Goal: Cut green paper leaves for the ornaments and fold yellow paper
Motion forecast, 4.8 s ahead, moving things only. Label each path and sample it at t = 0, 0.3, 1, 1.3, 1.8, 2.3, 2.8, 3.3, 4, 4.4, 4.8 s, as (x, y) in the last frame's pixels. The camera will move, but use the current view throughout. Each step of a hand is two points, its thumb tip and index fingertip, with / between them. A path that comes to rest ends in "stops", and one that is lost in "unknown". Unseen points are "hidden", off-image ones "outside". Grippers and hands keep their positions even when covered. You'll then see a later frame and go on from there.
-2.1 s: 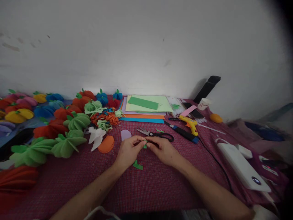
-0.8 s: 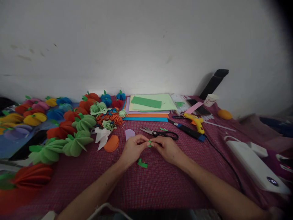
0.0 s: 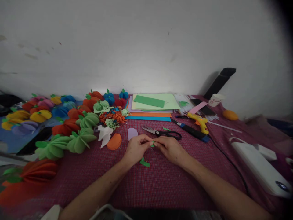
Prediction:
small green paper strip: (152, 145) (153, 144) (153, 138) (153, 139) (153, 139) (152, 140) (150, 136) (144, 131) (153, 140) (156, 142) (156, 142)
red pencil: (157, 143) (157, 142) (158, 139) (158, 140) (158, 141) (157, 141) (156, 142) (162, 138) (171, 128) stops
left hand: (153, 143)/(154, 142) (152, 142)/(154, 142) (154, 141)/(153, 136) (153, 141)/(153, 142) (153, 141)/(152, 144) (152, 141)/(150, 144) (148, 138)/(148, 140) (144, 134)/(143, 136) (153, 144)/(152, 147) (157, 147)/(154, 149) (157, 147)/(154, 150)
right hand: (155, 144)/(151, 145) (156, 143)/(150, 144) (157, 140)/(151, 139) (156, 140)/(151, 138) (156, 141)/(150, 138) (156, 141)/(151, 134) (159, 144)/(153, 129) (168, 142)/(162, 136) (156, 141)/(152, 134) (154, 140)/(150, 141) (156, 136)/(153, 136)

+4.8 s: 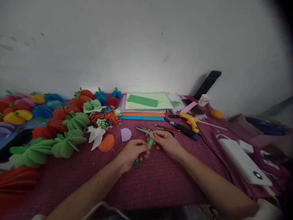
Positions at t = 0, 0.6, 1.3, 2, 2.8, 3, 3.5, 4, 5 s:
small green paper strip: (150, 141) (154, 141) (147, 142) (146, 140) (146, 145) (148, 147) (152, 150) (148, 145) (146, 147)
left hand: (151, 146)/(148, 150) (145, 137)/(148, 137) (146, 148)/(151, 147) (147, 140)/(146, 146) (149, 141)/(150, 148) (152, 143)/(151, 150) (152, 143)/(147, 152) (149, 138)/(146, 147) (148, 138)/(150, 141)
right hand: (150, 135)/(146, 136) (150, 136)/(149, 135) (148, 137)/(147, 142) (152, 135)/(147, 136) (150, 139)/(148, 139) (150, 139)/(149, 141) (151, 142)/(150, 143) (150, 144)/(151, 146) (147, 150)/(150, 154)

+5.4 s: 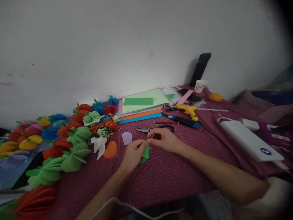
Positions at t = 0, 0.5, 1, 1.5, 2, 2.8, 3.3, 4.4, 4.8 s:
small green paper strip: (146, 151) (147, 153) (147, 149) (146, 148) (144, 154) (140, 146) (138, 145) (141, 144) (142, 144)
left hand: (148, 141)/(150, 147) (150, 143)/(152, 151) (155, 152)/(152, 145) (146, 138)/(151, 147) (152, 145)/(153, 147) (143, 141)/(143, 144) (141, 139)/(141, 142) (143, 136)/(144, 137) (145, 138)/(145, 138)
right hand: (148, 140)/(148, 140) (150, 141)/(149, 143) (151, 140)/(150, 142) (151, 140)/(151, 142) (151, 142)/(148, 142) (164, 124)/(161, 122) (168, 124)/(166, 124) (143, 141)/(150, 148) (144, 142)/(148, 147)

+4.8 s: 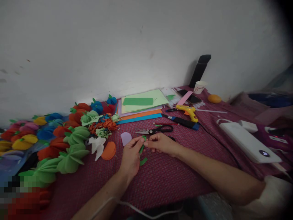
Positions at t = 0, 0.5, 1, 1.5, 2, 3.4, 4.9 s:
red pencil: (164, 124) (164, 124) (161, 124) (162, 126) (140, 141) (144, 138) (149, 140)
right hand: (144, 143)/(148, 148) (148, 138)/(148, 141) (169, 124)/(164, 124) (167, 127)/(168, 127) (149, 143)/(147, 135) (150, 140)/(142, 135) (149, 140)/(145, 139)

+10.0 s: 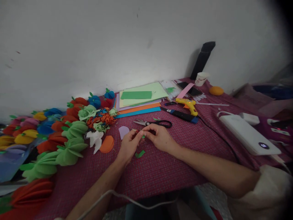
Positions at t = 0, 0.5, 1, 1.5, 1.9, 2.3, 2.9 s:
small green paper strip: (143, 137) (143, 139) (144, 143) (143, 144) (143, 141) (143, 145) (143, 144)
red pencil: (138, 131) (140, 133) (151, 143) (158, 151) (157, 148) (157, 152) (157, 152)
left hand: (143, 131)/(144, 136) (143, 134)/(144, 139) (144, 137)/(144, 141) (145, 138)/(144, 141) (142, 135)/(143, 142) (144, 136)/(145, 145) (145, 135)/(143, 144)
right hand: (144, 132)/(142, 132) (145, 137)/(144, 138) (146, 140)/(151, 145) (147, 140)/(151, 148) (146, 137)/(148, 146) (145, 142)/(148, 151) (144, 141)/(150, 149)

